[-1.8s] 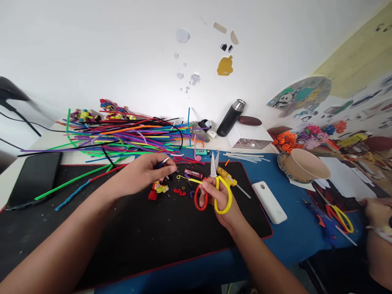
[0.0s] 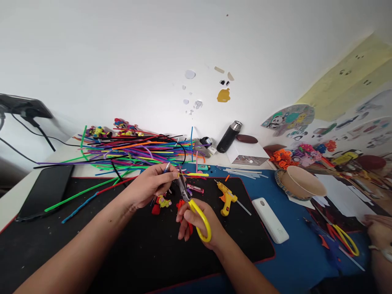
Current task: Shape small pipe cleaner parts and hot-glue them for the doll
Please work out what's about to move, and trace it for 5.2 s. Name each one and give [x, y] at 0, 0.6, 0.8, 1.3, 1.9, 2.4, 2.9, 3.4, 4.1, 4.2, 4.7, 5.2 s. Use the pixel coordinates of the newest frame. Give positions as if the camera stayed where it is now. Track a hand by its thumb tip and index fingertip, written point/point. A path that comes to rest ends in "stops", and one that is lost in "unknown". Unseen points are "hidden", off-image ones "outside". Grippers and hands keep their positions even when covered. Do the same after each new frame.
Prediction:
red and yellow scissors: [189, 203] [180, 200] [181, 199] [177, 199] [180, 200] [180, 200] [189, 204] [208, 194] [199, 181] [199, 179] [197, 182] [203, 180]
blue and clear pen: [167, 167] [154, 158] [144, 152] [153, 164] [161, 170] [162, 170] [172, 176] [167, 172] [165, 170] [164, 170] [165, 171] [168, 174]
left hand: [182, 174]/[176, 177] [170, 162]/[164, 167] [161, 155]/[153, 161] [167, 170]/[161, 175] [171, 178]/[167, 182] [171, 178]/[167, 183] [179, 184]/[174, 187] [180, 177]/[174, 182] [180, 174]/[171, 180] [180, 173]/[171, 179] [180, 174]/[173, 180] [181, 179]/[175, 185]
right hand: [182, 212]/[181, 215] [170, 204]/[169, 198] [171, 201]/[170, 197] [165, 200]/[165, 196] [165, 202]/[168, 200] [163, 203]/[171, 203] [175, 207]/[180, 207] [198, 193]/[200, 197] [199, 184]/[199, 175] [199, 182]/[198, 173] [195, 178]/[193, 175] [179, 183]/[177, 180]

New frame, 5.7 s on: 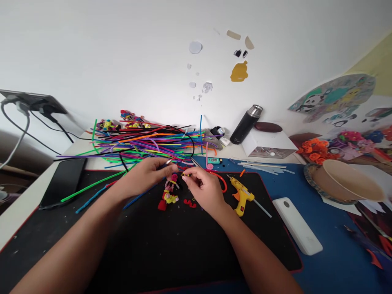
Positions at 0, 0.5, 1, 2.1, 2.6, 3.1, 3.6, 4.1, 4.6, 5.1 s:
small yellow pipe cleaner ring: [183, 174] [186, 176] [190, 178] [188, 179] [190, 177] [191, 177] [189, 179] [190, 176] stops
left hand: [181, 169]/[169, 178] [162, 170]/[157, 174] [191, 175]/[182, 182] [192, 184]/[186, 188] [191, 185]/[186, 189] [193, 185]/[187, 188] [192, 183]/[186, 185] [193, 180]/[186, 183] [192, 179]/[188, 179] [189, 181]/[188, 182]
right hand: [184, 176]/[182, 176] [192, 178]/[190, 179] [191, 180]/[189, 180] [189, 183]/[186, 184] [190, 183]/[187, 185] [191, 183]/[187, 185] [191, 183]/[186, 180] [193, 180]/[189, 181] [194, 182]/[193, 184] [193, 183]/[193, 185]

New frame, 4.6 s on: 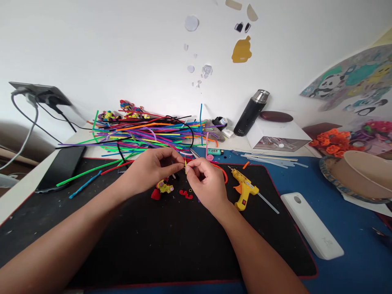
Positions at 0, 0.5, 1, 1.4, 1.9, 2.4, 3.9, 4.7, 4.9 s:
left hand: [185, 165]/[182, 167] [183, 167]/[182, 169] [182, 168]/[182, 169] [182, 169]/[179, 171] [182, 166]/[181, 168] [184, 166]/[185, 168] [187, 182]/[188, 185] [188, 180]/[192, 183] [187, 180]/[192, 184]
right hand: [188, 169]/[188, 172] [188, 170]/[188, 173] [186, 171]/[185, 174] [186, 169]/[186, 173] [184, 168]/[186, 172] [185, 166]/[188, 171] [190, 159]/[190, 164] [190, 159]/[191, 164] unknown

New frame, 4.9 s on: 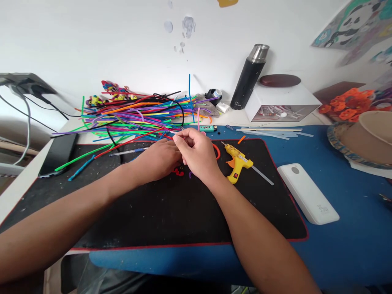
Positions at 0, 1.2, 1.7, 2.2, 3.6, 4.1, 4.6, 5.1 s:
small yellow pipe cleaner ring: hidden [178, 164] [178, 164] [178, 164] hidden [174, 135] stops
left hand: [178, 159]/[183, 162] [164, 148]/[165, 151] [164, 147]/[165, 151] [166, 150]/[165, 154] [177, 158]/[183, 161] [177, 137]/[172, 139] [177, 135]/[171, 135] [179, 135]/[173, 139]

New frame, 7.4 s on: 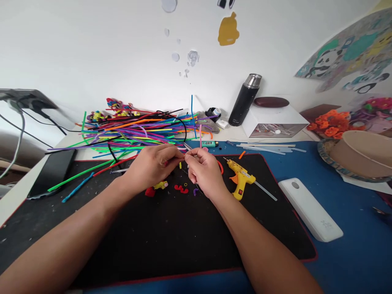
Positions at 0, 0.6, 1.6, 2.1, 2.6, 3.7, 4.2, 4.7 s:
left hand: [181, 156]/[182, 160] [183, 154]/[182, 154] [181, 152]/[181, 155] [182, 153]/[178, 159] [183, 155]/[177, 162] [181, 158]/[182, 158] [176, 170]/[178, 175] [181, 178]/[184, 181]

